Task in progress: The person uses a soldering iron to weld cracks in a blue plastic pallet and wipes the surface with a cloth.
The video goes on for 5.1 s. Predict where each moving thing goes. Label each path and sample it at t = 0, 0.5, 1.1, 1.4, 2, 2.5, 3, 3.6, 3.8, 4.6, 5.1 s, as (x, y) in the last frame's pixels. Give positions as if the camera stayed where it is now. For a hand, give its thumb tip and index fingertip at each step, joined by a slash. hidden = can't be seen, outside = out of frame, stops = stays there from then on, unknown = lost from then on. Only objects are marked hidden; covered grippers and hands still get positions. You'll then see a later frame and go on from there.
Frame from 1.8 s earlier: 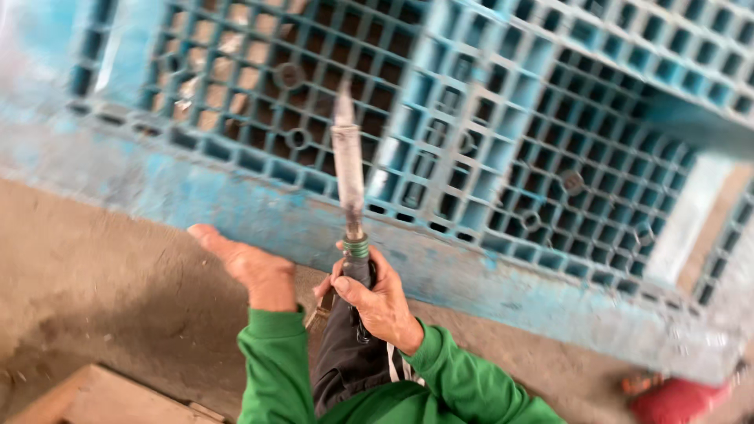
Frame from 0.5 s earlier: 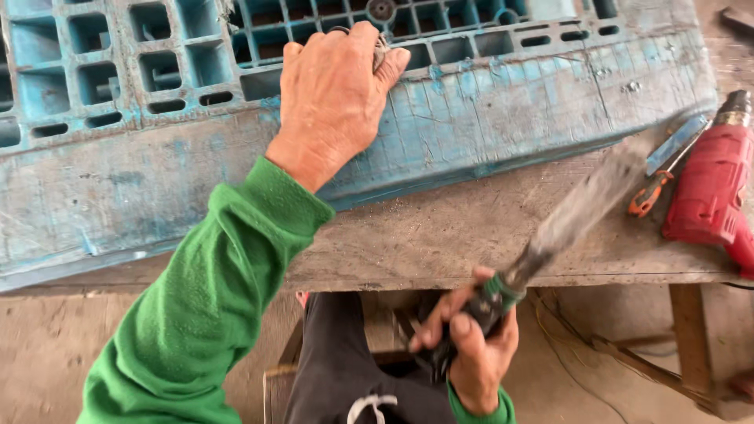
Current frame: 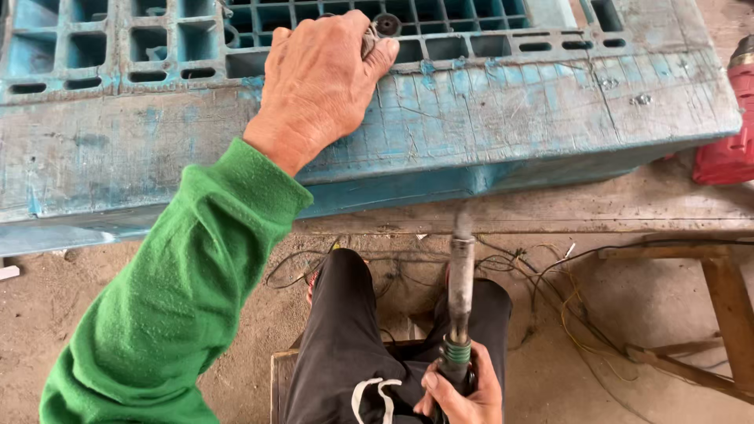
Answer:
soldering iron with green and black handle: (458, 324) (444, 293) (403, 217) (396, 214) (412, 225) (402, 216) (456, 257) (667, 34) outside outside outside
crumpled grey cloth: (369, 41) (172, 178) (285, 79) (284, 79) (287, 80) (288, 78) (237, 67) outside outside outside outside
blue plastic pallet: (365, 106) (254, 49) stops
left hand: (391, 54)/(362, 60) (207, 179)/(192, 155) (299, 89)/(283, 69) (300, 91)/(279, 69) (305, 89)/(285, 63) (304, 88)/(286, 66) (272, 71)/(249, 49) outside outside outside outside
right hand: (431, 373)/(447, 345) (454, 354)/(468, 300) (422, 267)/(428, 210) (417, 267)/(422, 212) (435, 275)/(443, 220) (423, 265)/(423, 201) (493, 289)/(483, 245) outside outside outside outside

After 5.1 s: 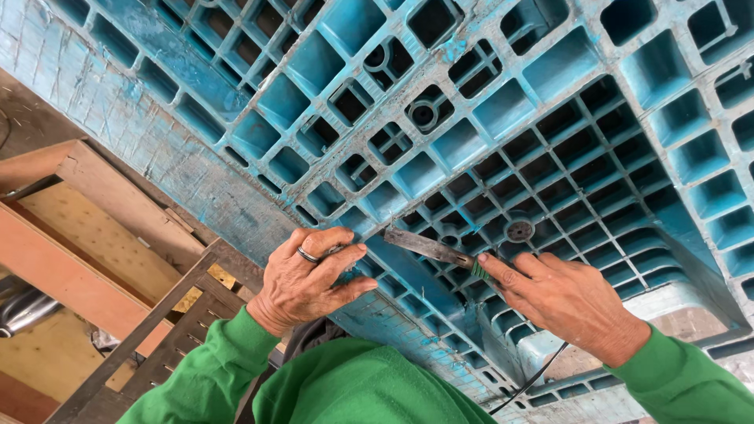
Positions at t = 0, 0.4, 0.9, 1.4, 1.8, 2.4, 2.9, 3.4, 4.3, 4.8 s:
soldering iron with green and black handle: (462, 260) (463, 249) (458, 258) (446, 279) (444, 273) (445, 278) (451, 289) (459, 285) (428, 246) (443, 275)
crumpled grey cloth: (342, 259) (343, 258) (339, 253) (337, 255) (340, 255) (340, 255) (341, 252) (340, 239) stops
left hand: (372, 285)/(361, 247) (372, 279)/(363, 244) (366, 266)/(363, 244) (359, 261)/(358, 246) (358, 258)/(356, 245) (356, 255)/(355, 241) (359, 255)/(357, 242) (357, 246)/(358, 233) (356, 242)/(357, 229) (350, 243)/(352, 230)
right hand: (507, 299)/(476, 250) (515, 273)/(474, 237) (494, 292)/(472, 246) (472, 313)/(458, 276) (470, 306)/(453, 266) (471, 314)/(457, 274) (471, 321)/(463, 284) (492, 339)/(475, 281) (477, 293)/(437, 255) (496, 327)/(465, 268)

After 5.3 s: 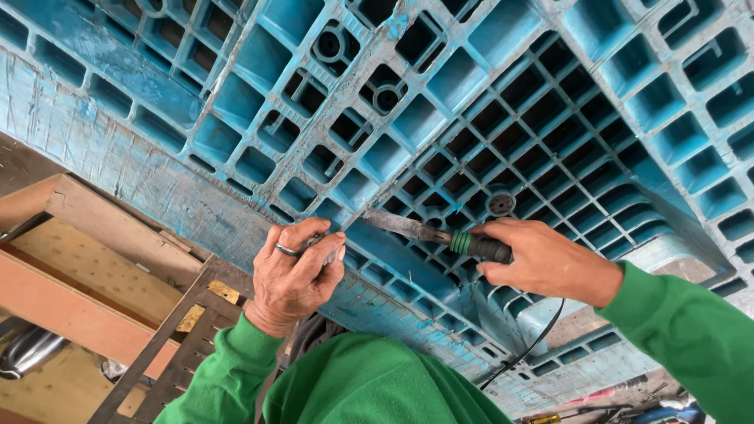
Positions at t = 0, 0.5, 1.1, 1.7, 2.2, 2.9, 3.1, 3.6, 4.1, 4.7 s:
soldering iron with green and black handle: (441, 237) (442, 227) (436, 227) (442, 234) (434, 225) (436, 236) (435, 232) (438, 220) (435, 226) (426, 225)
left hand: (338, 248)/(339, 235) (343, 249)/(344, 238) (341, 250)/(341, 237) (335, 244)/(335, 233) (331, 242)/(331, 230) (331, 242)/(330, 232) (331, 243)/(331, 232) (331, 239)/(330, 227) (329, 241)/(329, 228) (353, 272)/(349, 246)
right hand: (483, 269)/(470, 234) (483, 255)/(449, 213) (474, 259)/(446, 211) (481, 264)/(450, 212) (474, 250)/(444, 205) (473, 264)/(445, 216) (473, 261)/(447, 214) (475, 245)/(445, 202) (473, 252)/(444, 206) (459, 253)/(434, 207)

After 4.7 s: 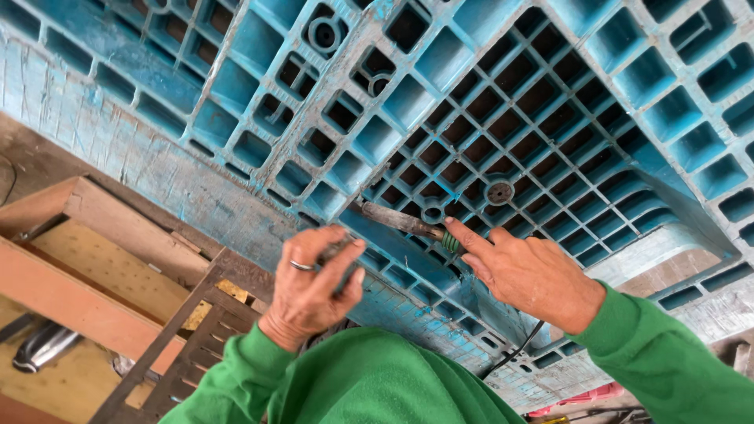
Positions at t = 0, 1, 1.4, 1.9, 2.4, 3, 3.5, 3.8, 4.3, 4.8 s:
soldering iron with green and black handle: (435, 232) (431, 238) (427, 241) (433, 251) (491, 252) (499, 275) (489, 275) (479, 272) (459, 259) (452, 255)
crumpled grey cloth: (336, 249) (328, 236) (334, 243) (356, 209) (402, 237) (407, 219) hidden hidden hidden hidden
left hand: (357, 270)/(355, 241) (348, 258)/(356, 241) (341, 261)/(345, 248) (360, 234)/(379, 210) (391, 253)/(403, 232) (402, 230)/(407, 212) (407, 231)/(416, 207) (413, 230)/(421, 207) (400, 237)/(406, 215) (393, 241)/(394, 217)
right hand: (466, 263)/(445, 214) (462, 272)/(449, 221) (455, 277)/(446, 226) (460, 272)/(447, 241) (523, 293)/(514, 238) (548, 325)/(531, 272) (548, 320)/(514, 272) (559, 314)/(496, 270) (517, 278)/(468, 255) (512, 263)/(462, 252)

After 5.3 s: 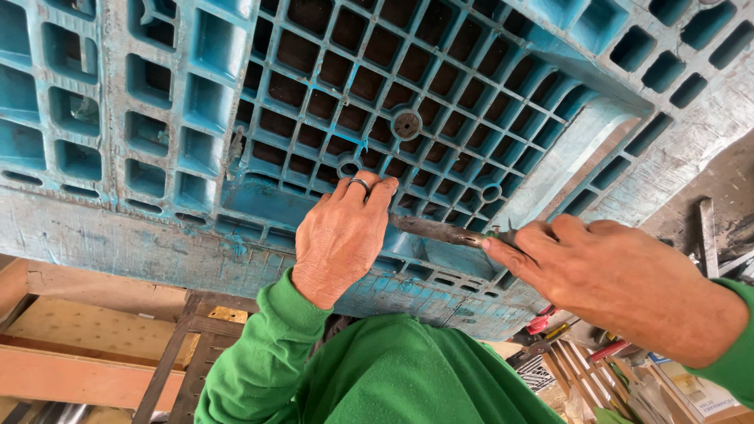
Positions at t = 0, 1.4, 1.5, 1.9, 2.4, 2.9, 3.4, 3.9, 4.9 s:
soldering iron with green and black handle: (474, 239) outside outside (345, 397) (305, 307) (332, 309) (332, 306) (333, 294) (335, 299)
crumpled grey cloth: hidden (407, 354) (401, 394) (383, 349) (319, 411) hidden hidden hidden hidden
left hand: (380, 204)/(387, 177) (406, 356)/(421, 343) (405, 401)/(417, 391) (382, 357)/(390, 348) (326, 416)/(330, 419) (338, 252)/(352, 245) unknown
right hand: (569, 270)/(494, 235) outside outside (306, 403)/(340, 392) (282, 316)/(308, 323) (306, 322)/(332, 325) (309, 319)/(336, 320) (306, 309)/(342, 309) (306, 316)/(342, 316)

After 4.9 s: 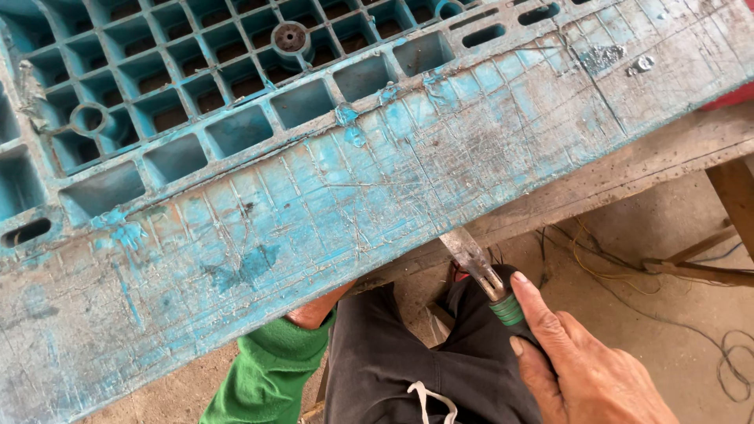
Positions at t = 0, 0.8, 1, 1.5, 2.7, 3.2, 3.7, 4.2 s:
soldering iron with green and black handle: (492, 284) (494, 284) (499, 295) (499, 288) (499, 291) (500, 284) (519, 273) (523, 247)
right hand: (523, 353)/(531, 279) (523, 347)/(528, 279) (529, 358)/(531, 289) (532, 352)/(536, 279) (530, 356)/(532, 287) (525, 342)/(523, 277) (555, 334)/(552, 274) (548, 281)/(543, 231)

